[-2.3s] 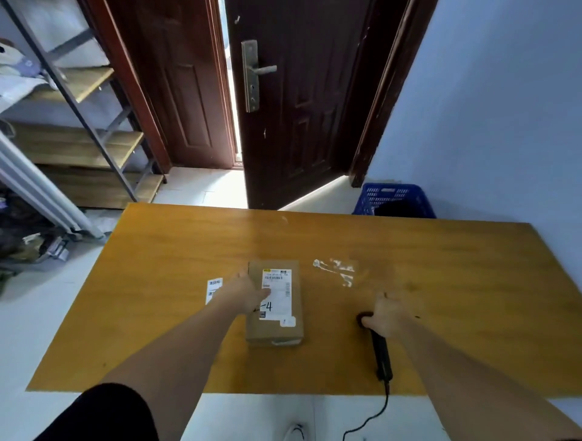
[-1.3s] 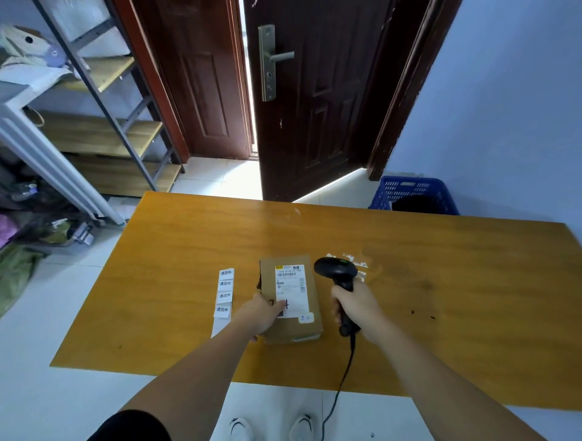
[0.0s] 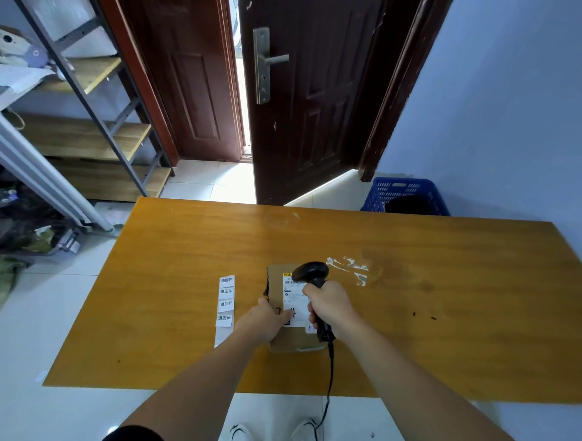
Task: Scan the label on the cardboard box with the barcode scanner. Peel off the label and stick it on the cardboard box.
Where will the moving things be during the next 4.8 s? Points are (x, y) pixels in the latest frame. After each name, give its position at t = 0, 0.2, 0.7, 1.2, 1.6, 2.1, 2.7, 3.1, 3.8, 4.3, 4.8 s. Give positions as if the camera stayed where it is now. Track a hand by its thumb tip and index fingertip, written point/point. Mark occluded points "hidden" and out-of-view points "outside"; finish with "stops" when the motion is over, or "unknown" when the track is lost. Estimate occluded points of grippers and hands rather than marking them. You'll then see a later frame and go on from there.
black barcode scanner: (317, 296) (315, 297) (337, 295) (377, 330) (374, 333) (372, 328) stops
white strip of labels: (225, 310) (225, 310) (225, 310) (225, 310) (225, 310) (225, 310) (216, 307) (213, 307) (228, 310) (215, 313) (203, 296)
small white sticker label: (225, 320) (225, 320) (225, 320) (225, 320) (225, 320) (225, 319) (225, 318) (221, 298) (232, 296) (266, 282) (277, 283)
left hand: (290, 311)/(263, 303) (291, 310)/(264, 303) (291, 310)/(265, 303) (292, 309)/(267, 299) (291, 308)/(267, 295) (247, 309)/(233, 314) (229, 334)/(216, 338) (223, 323)/(223, 311) (228, 320)/(229, 302) (204, 336)/(203, 323) (221, 299)/(207, 296)
right hand: (308, 293)/(312, 303) (305, 293)/(308, 303) (326, 293)/(331, 303) (366, 328)/(371, 335) (358, 325)/(373, 328) (311, 288)/(321, 261) (223, 331)/(227, 311) (229, 312)/(231, 299) (233, 292)/(234, 295) (268, 279)/(265, 281) (276, 290)/(274, 294)

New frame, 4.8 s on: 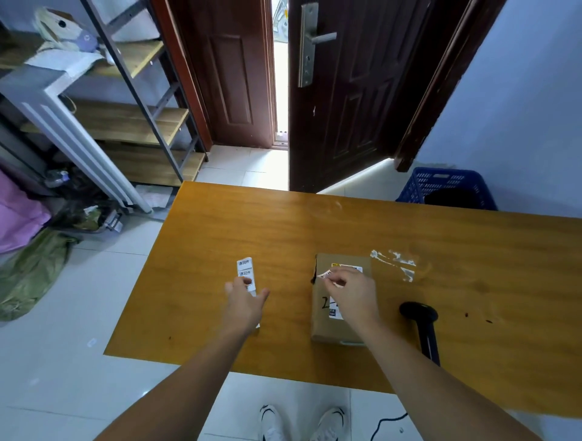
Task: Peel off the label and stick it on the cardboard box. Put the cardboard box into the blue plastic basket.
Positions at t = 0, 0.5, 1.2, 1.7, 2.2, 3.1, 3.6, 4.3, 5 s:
cardboard box: (342, 299) (342, 299) (342, 299) (342, 299) (342, 299) (342, 299) (342, 299) (342, 298) (204, 157)
small white sticker label: (325, 274) (338, 272) (336, 268) (330, 258) (330, 257) (328, 259) (327, 261) (327, 258) (151, 76)
left hand: (268, 286)/(254, 282) (331, 271)/(331, 282) (331, 260)/(325, 271) (326, 252)/(320, 261) (323, 252)/(313, 258) (325, 250)/(320, 258) (321, 255)/(315, 260) (331, 288)/(319, 293) (174, 145)/(157, 148)
right hand: (327, 281)/(325, 286) (339, 282)/(342, 267) (343, 263)/(342, 265) (334, 252)/(338, 250) (333, 255)/(339, 248) (333, 256)/(336, 254) (339, 255)/(335, 256) (350, 298)/(355, 299) (221, 152)/(214, 171)

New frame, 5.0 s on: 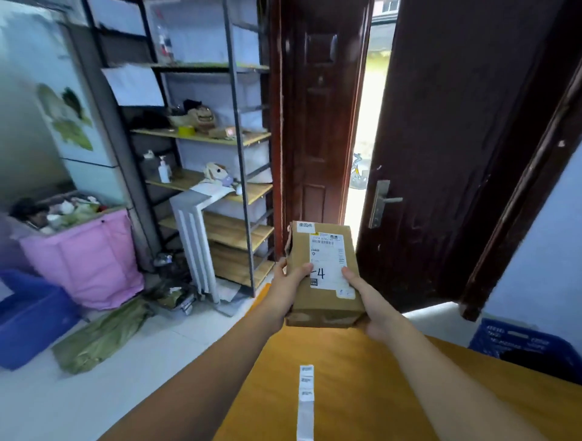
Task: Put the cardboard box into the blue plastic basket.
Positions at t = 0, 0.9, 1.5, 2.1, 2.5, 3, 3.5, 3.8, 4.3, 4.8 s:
cardboard box: (323, 273) outside outside outside outside outside outside outside outside outside
small white sticker label: (306, 226) outside outside outside outside outside outside outside outside outside
left hand: (311, 263)/(292, 261) outside outside outside outside outside outside outside outside outside
right hand: (336, 272)/(325, 282) outside outside outside outside outside outside outside outside outside

